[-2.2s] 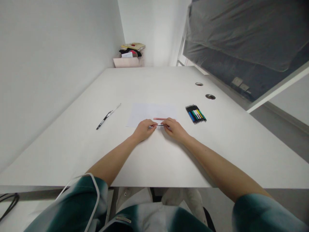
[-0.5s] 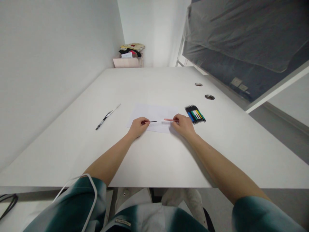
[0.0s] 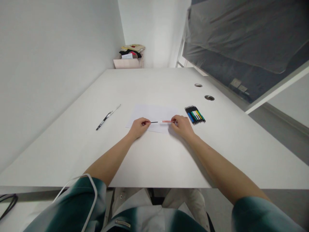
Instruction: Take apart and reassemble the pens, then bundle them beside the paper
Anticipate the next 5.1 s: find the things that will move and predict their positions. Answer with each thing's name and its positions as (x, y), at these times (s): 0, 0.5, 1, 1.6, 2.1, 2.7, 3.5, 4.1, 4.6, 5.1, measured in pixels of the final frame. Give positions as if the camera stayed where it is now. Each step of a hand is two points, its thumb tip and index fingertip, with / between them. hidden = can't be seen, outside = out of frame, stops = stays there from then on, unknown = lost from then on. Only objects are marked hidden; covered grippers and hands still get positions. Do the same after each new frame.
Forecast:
pink pen barrel: (172, 122) (164, 124) (164, 124) stops
right hand: (173, 123)/(171, 122) (166, 126)/(162, 125) (167, 127)/(163, 125) (166, 127)/(163, 125) (165, 127)/(163, 125) (164, 126)/(162, 125) (164, 127)/(163, 125) (165, 126)/(163, 127) (165, 128)/(163, 127) (164, 126)/(162, 127)

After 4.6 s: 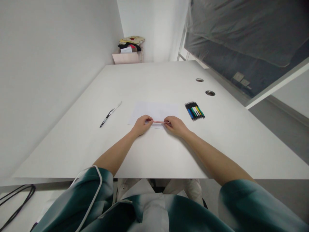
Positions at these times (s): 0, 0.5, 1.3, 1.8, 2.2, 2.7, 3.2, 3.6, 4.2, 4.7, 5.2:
pink pen barrel: (162, 122) (162, 121) (162, 121) (165, 118) (164, 117) (165, 118) (184, 115) (181, 115) (183, 114) (174, 120) (164, 120)
right hand: (165, 125)/(164, 123) (164, 123)/(163, 123) (165, 123)/(162, 123) (171, 115)/(170, 115) (176, 110)/(171, 113) (173, 110)/(166, 116) (175, 113)/(176, 115) (172, 115)/(174, 119) (175, 112)/(175, 117) (167, 117)/(166, 118) (176, 109)/(163, 120)

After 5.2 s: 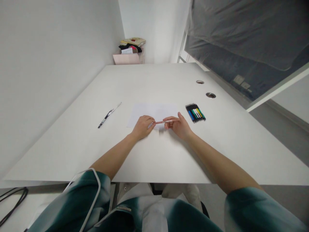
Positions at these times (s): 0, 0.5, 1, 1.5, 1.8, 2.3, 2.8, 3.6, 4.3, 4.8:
pink pen barrel: (165, 122) (165, 121) (159, 125) (166, 121) (187, 113) stops
white pen: (115, 110) (115, 110) (115, 110) (115, 110) (115, 110) (115, 110) (115, 110) (116, 108) (121, 113) (140, 109)
left hand: (155, 125)/(156, 124) (155, 123)/(155, 123) (151, 122)/(152, 119) (149, 121)/(151, 119) (148, 120)/(149, 118) (148, 121)/(149, 119) (148, 121)/(149, 119) (128, 114)/(126, 110) (119, 115)/(120, 111) (140, 114)/(138, 109)
right hand: (177, 111)/(164, 122) (179, 109)/(165, 120) (164, 130)/(160, 127) (169, 126)/(165, 119) (188, 115)/(187, 112) (188, 114)/(190, 114) (189, 115)/(189, 114) (175, 121)/(173, 122) (174, 121)/(172, 122) (171, 122)/(169, 123)

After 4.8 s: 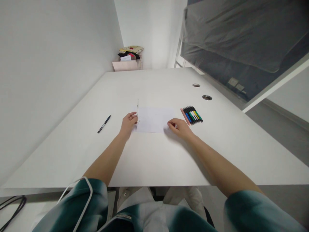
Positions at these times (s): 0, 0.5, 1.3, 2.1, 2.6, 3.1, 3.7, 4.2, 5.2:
white pen: (138, 113) (149, 122) (155, 120) stops
left hand: (138, 118)/(137, 113) (153, 123)/(149, 121) (145, 120)/(144, 120) (145, 121)/(144, 120) stops
right hand: (169, 125)/(167, 126) (160, 127)/(158, 126) (167, 122)/(168, 120) (168, 122)/(169, 121) stops

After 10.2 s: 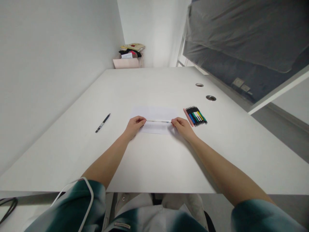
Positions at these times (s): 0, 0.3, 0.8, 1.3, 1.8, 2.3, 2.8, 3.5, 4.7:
left hand: (147, 121)/(146, 121) (148, 122)/(146, 121) (148, 123)/(146, 121) (149, 123)/(147, 123) (148, 121)/(146, 126) (148, 120)/(144, 127) (150, 123)/(148, 128) (151, 125)/(151, 120) (155, 127)/(157, 125)
right hand: (171, 120)/(172, 125) (171, 120)/(172, 124) (170, 123)/(170, 122) (168, 124)/(167, 124) (168, 125)/(168, 124) (167, 125)/(168, 125) (167, 126)/(167, 125) (165, 127)/(162, 126) (163, 128)/(161, 127)

